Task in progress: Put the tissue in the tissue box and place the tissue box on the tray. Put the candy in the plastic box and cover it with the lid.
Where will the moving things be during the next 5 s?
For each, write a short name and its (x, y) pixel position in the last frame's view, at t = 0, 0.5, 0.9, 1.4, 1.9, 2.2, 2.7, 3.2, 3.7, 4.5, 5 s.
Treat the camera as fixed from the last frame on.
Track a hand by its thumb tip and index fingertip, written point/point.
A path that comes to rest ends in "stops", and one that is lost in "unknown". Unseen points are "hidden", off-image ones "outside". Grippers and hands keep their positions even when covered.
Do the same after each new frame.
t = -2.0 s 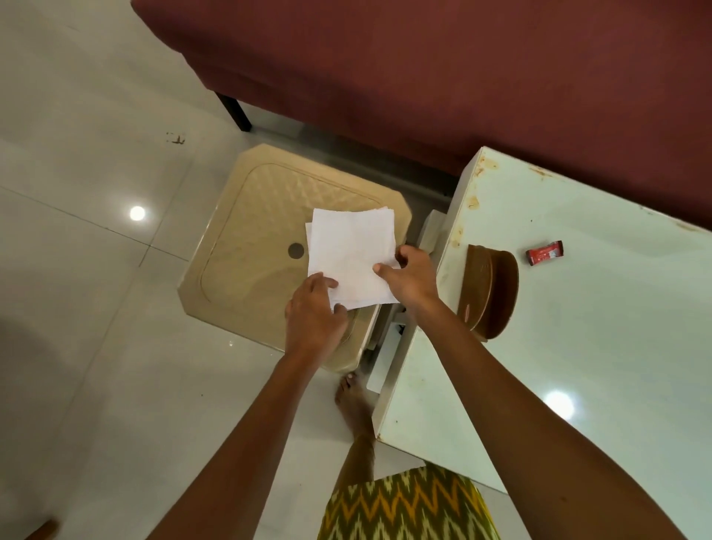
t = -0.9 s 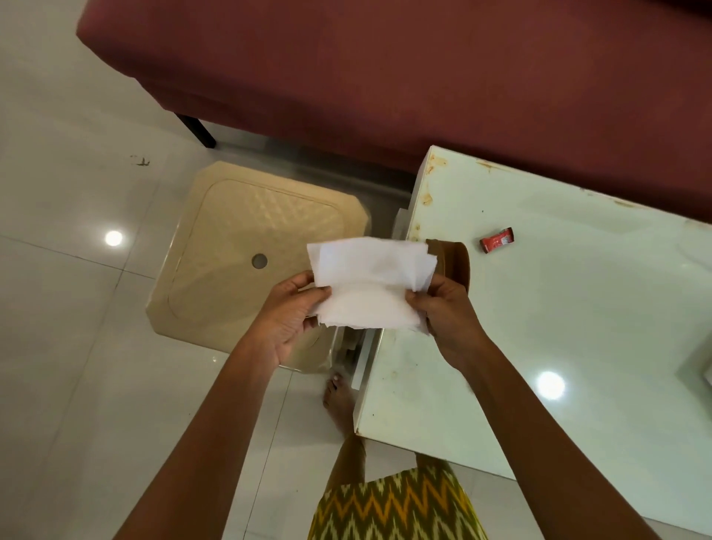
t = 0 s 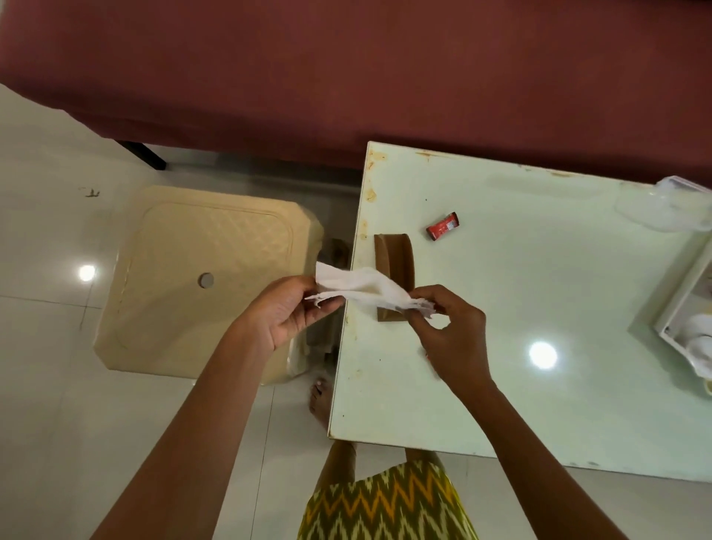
stack of white tissues: (369, 288) (420, 258) (397, 266) (401, 274) (400, 272) (430, 284) (686, 322) outside outside outside outside
brown wooden tissue holder: (394, 267) (397, 279) (394, 277) (390, 276) (392, 273) (417, 289) (669, 321) outside outside outside outside
left hand: (327, 286)/(336, 284) (390, 255)/(401, 240) (385, 280)/(395, 263) (383, 284)/(386, 279) (389, 264)/(395, 277) (422, 278)/(425, 288) outside outside outside outside outside
right hand: (403, 308)/(407, 295) (414, 297)/(423, 297) (395, 303)/(400, 299) (386, 306)/(416, 294) (379, 295)/(411, 284) (414, 309)/(438, 295) (689, 366)/(707, 332) outside outside outside outside

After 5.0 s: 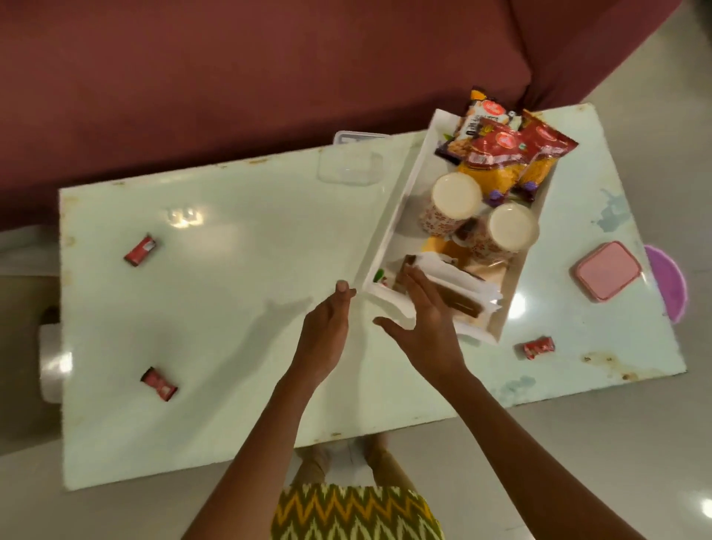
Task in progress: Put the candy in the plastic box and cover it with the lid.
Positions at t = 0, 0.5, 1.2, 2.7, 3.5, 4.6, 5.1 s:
red wrapped candy: (140, 249) (140, 249) (158, 272) hidden (531, 355) (447, 255) (447, 249)
red wrapped candy: (159, 383) (159, 383) (154, 383) (425, 349) (424, 341) (423, 258) (424, 252)
red wrapped candy: (537, 347) (537, 347) hidden (537, 346) (512, 358) (438, 269) (440, 263)
left hand: (338, 280)/(359, 284) (122, 331)/(167, 330) (150, 377)/(139, 389) (440, 351)/(424, 350) (440, 343)/(426, 344) (360, 162)/(354, 189) (352, 168)/(359, 176)
right hand: (377, 323)/(397, 275) (178, 300)/(186, 264) (158, 266)/(167, 266) (572, 385)/(547, 357) (506, 360)/(522, 355) (418, 253)/(429, 250) (420, 247)/(429, 245)

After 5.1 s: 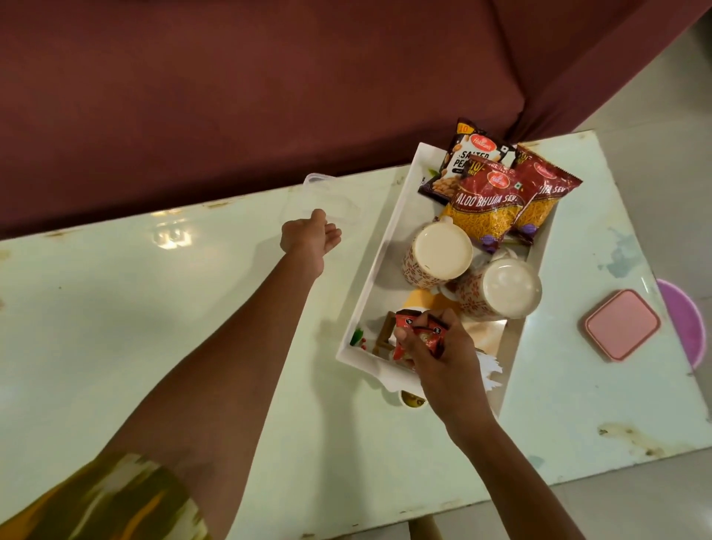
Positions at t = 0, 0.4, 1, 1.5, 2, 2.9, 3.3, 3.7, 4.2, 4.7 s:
red wrapped candy: (432, 331) (383, 322) (353, 410) (489, 428) (564, 398) hidden hidden hidden hidden hidden
red wrapped candy: (404, 332) (354, 327) (329, 394) (454, 409) (528, 386) hidden hidden hidden hidden hidden
red wrapped candy: (425, 342) (379, 334) (347, 424) (469, 441) (543, 414) hidden hidden hidden hidden hidden
clear plastic box: (323, 203) (317, 296) (340, 402) (461, 423) (529, 395) (485, 421) (479, 468) (490, 472) (504, 504) (516, 490)
pink plastic lid: (622, 324) (622, 324) (622, 324) (622, 324) (628, 317) (532, 404) (534, 469) (510, 473) (510, 511) (521, 494)
left hand: (323, 216)/(331, 225) (293, 314)/(299, 327) (310, 417)/(318, 434) (434, 445)/(447, 464) (516, 415)/(525, 420) (496, 438)/(506, 445) (466, 459)/(479, 474) (452, 468)/(468, 484) (464, 464)/(459, 513) (499, 471)/(476, 494)
right hand: (399, 325)/(410, 325) (348, 325)/(366, 301) (369, 392)/(363, 379) (615, 369)/(621, 408) (593, 312)/(640, 354) (547, 457)/(545, 409) (545, 522)/(551, 432) (523, 473)/(526, 407) (535, 430)/(520, 436) (533, 399)/(535, 426)

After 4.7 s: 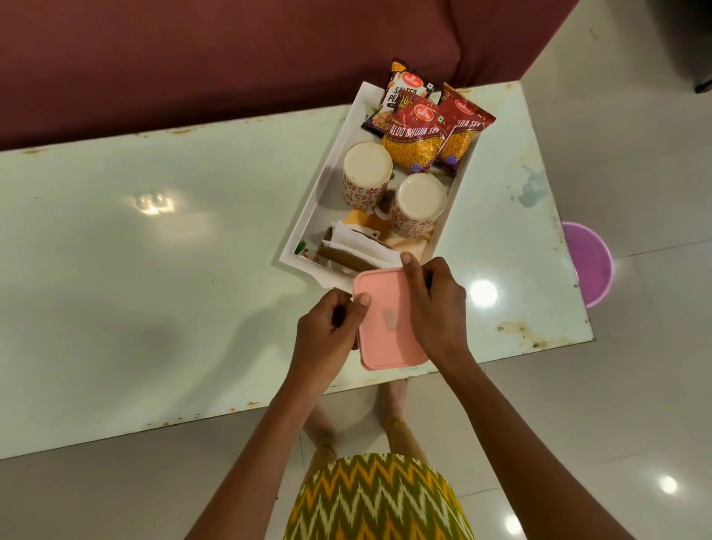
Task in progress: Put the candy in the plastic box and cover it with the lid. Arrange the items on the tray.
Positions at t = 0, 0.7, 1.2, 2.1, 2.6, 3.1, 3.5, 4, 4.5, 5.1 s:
stack of white tissues: (362, 245) (362, 245) (362, 245) (362, 245) (362, 245) (362, 245) (336, 259) (187, 292) (175, 281) (189, 268)
brown wooden tissue holder: (348, 258) (348, 258) (348, 258) (348, 258) (348, 258) (348, 258) (340, 251) (204, 284) (191, 279) (206, 268)
clear plastic box: (390, 321) (394, 290) (490, 294) (490, 284) stops
pink plastic lid: (390, 318) (394, 287) (489, 292) (492, 279) stops
white serving tray: (378, 190) (378, 190) (378, 190) (378, 190) (378, 190) (381, 202) (367, 205) (288, 257) (273, 262) (278, 255)
left hand: (371, 296)/(358, 319) (385, 308)/(372, 314) (438, 302)/(423, 313) (398, 267)/(396, 270) (333, 280)/(311, 294) (339, 280)/(339, 286) (300, 282)/(299, 285) (159, 291)/(161, 298) (156, 271)/(159, 272) (167, 260)/(170, 264)
right hand: (407, 255)/(412, 281) (403, 282)/(414, 312) (503, 297)/(513, 319) (498, 228)/(516, 229) (436, 70)/(451, 108) (419, 54)/(430, 78) (429, 57)/(441, 89) (407, 142)/(402, 186) (384, 196)/(383, 227) (373, 191)/(381, 224)

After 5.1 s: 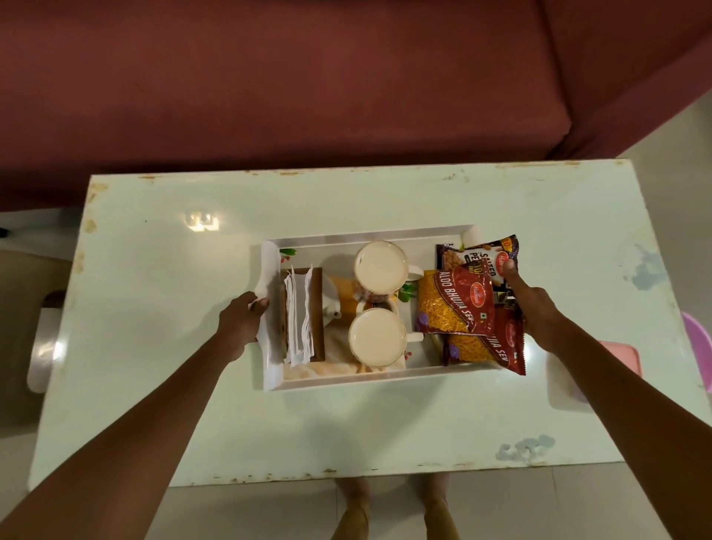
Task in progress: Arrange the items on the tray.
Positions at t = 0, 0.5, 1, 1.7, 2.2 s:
clear plastic box: (610, 365) (610, 365) (610, 365) (614, 373) (568, 304)
pink plastic lid: (619, 360) (619, 360) (619, 360) (617, 369) (569, 301)
left hand: (263, 298)/(260, 301) (267, 293)/(260, 294) (268, 311)/(257, 299) (372, 369)/(362, 354) (389, 373)/(379, 361)
right hand: (503, 260)/(489, 290) (498, 259)/(486, 290) (540, 304)/(556, 304) (579, 394)/(618, 366) (540, 326)/(573, 305)

